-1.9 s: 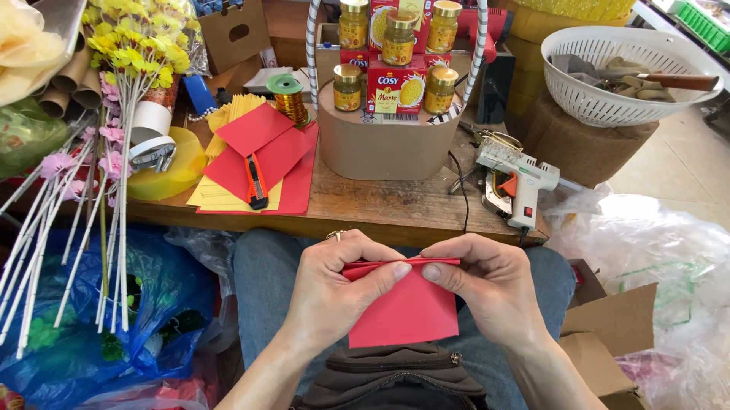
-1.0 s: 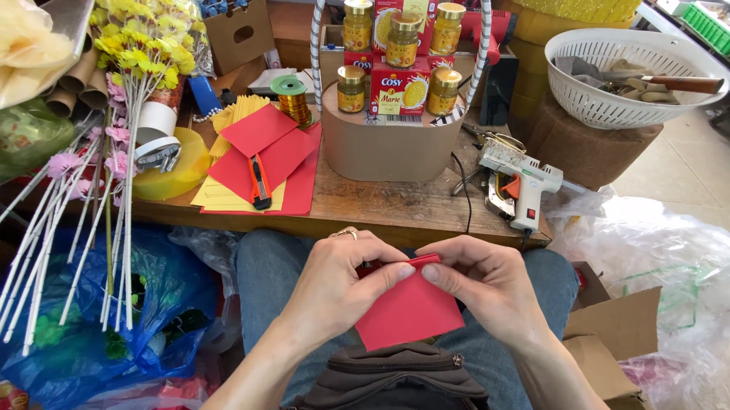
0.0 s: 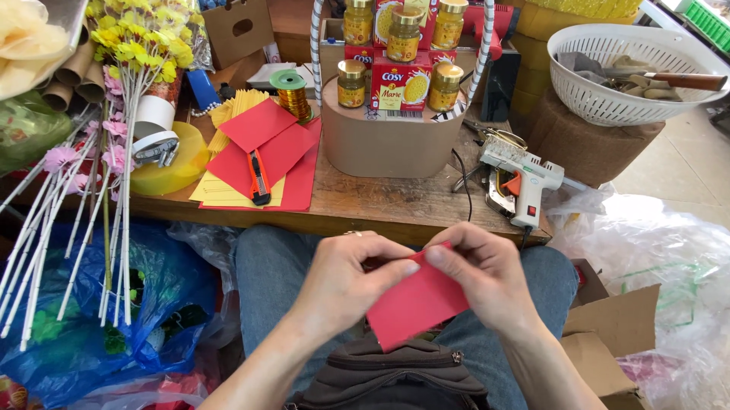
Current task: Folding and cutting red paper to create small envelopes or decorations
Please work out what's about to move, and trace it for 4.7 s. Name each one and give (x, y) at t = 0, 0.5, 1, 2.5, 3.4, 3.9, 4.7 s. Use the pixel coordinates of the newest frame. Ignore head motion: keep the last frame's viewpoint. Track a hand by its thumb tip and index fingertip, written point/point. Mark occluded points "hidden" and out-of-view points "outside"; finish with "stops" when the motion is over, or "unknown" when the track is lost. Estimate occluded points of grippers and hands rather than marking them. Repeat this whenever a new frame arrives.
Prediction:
pleated red paper sheet: (414, 298) (414, 281) (420, 268) (408, 219) (401, 225) (403, 215) (400, 230)
left hand: (414, 266)/(418, 259) (398, 266)/(396, 255) (384, 256)/(382, 240) (369, 257)/(343, 206) (398, 274)/(392, 251) (386, 262)/(384, 238) (377, 257)/(378, 246)
right hand: (427, 250)/(429, 258) (450, 246)/(446, 246) (465, 240)/(459, 238) (432, 241)/(463, 182) (423, 271)/(421, 242) (435, 262)/(436, 231) (433, 250)/(433, 242)

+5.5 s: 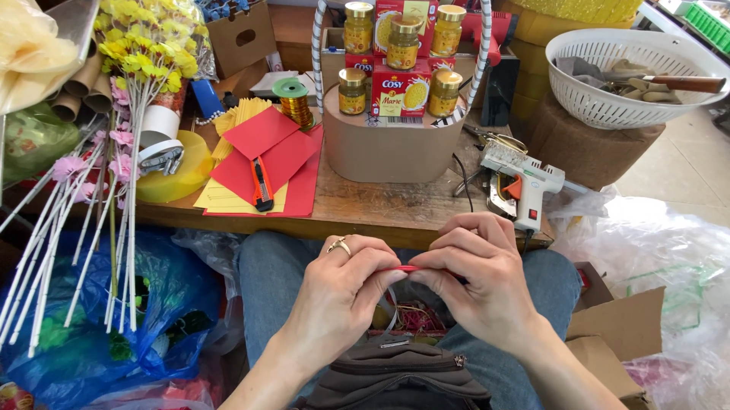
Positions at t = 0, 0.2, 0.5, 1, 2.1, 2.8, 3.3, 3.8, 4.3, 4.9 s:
pleated red paper sheet: (405, 269) (408, 278) (412, 279) (418, 278) (413, 283) (417, 254) (417, 243) (414, 251) (414, 262) (419, 300)
left hand: (401, 270)/(397, 268) (385, 268)/(379, 266) (392, 270)/(396, 253) (390, 272)/(390, 262) (393, 288)/(380, 280) (348, 265)/(400, 289) (395, 270)/(393, 261) (408, 282)/(406, 264) (391, 271)/(393, 264) (361, 280)/(395, 281)
right hand: (408, 272)/(413, 264) (439, 273)/(445, 266) (445, 272)/(456, 269) (447, 278)/(459, 269) (452, 280)/(471, 278) (462, 281)/(472, 276) (441, 280)/(429, 252) (424, 283)/(421, 269) (451, 266)/(444, 257) (451, 273)/(434, 239)

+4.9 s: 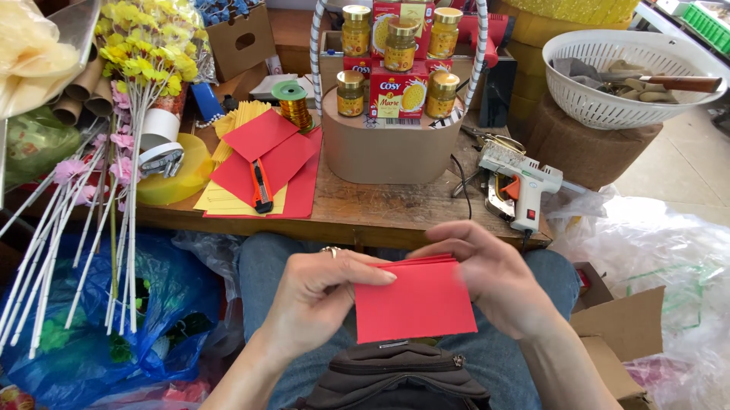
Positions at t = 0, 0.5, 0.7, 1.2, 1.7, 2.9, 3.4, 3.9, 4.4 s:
pleated red paper sheet: (414, 300) (410, 293) (410, 292) (408, 291) (408, 283) (405, 311) (431, 277) (450, 250) (414, 238)
left hand: (357, 279)/(390, 280) (398, 297)/(395, 251) (394, 283)/(396, 258) (393, 268)/(394, 268) (404, 263)/(401, 260) (413, 269)/(411, 276) (394, 272)/(396, 271) (370, 240)/(391, 289) (384, 246)/(384, 238)
right hand: (446, 272)/(429, 239) (429, 276)/(426, 257) (431, 276)/(427, 256) (429, 274)/(428, 247) (431, 264)/(429, 249) (419, 261)/(420, 265) (459, 235)/(457, 235) (499, 229)/(503, 223) (469, 274)/(458, 212)

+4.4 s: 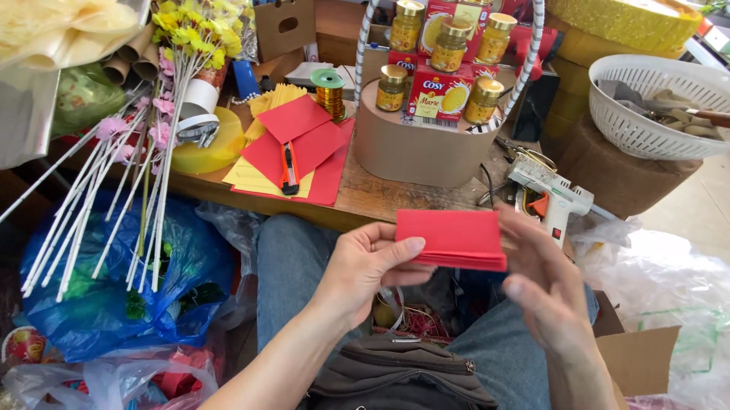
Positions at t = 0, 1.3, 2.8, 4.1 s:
pleated red paper sheet: (451, 239) (452, 235) (443, 261) (453, 265)
left hand: (420, 243)/(419, 235) (439, 268)/(442, 250) (440, 271)/(436, 233) (435, 264)/(420, 257)
right hand: (509, 282)/(501, 219) (467, 276)/(470, 244) (457, 272)/(472, 268) (456, 268)/(472, 262)

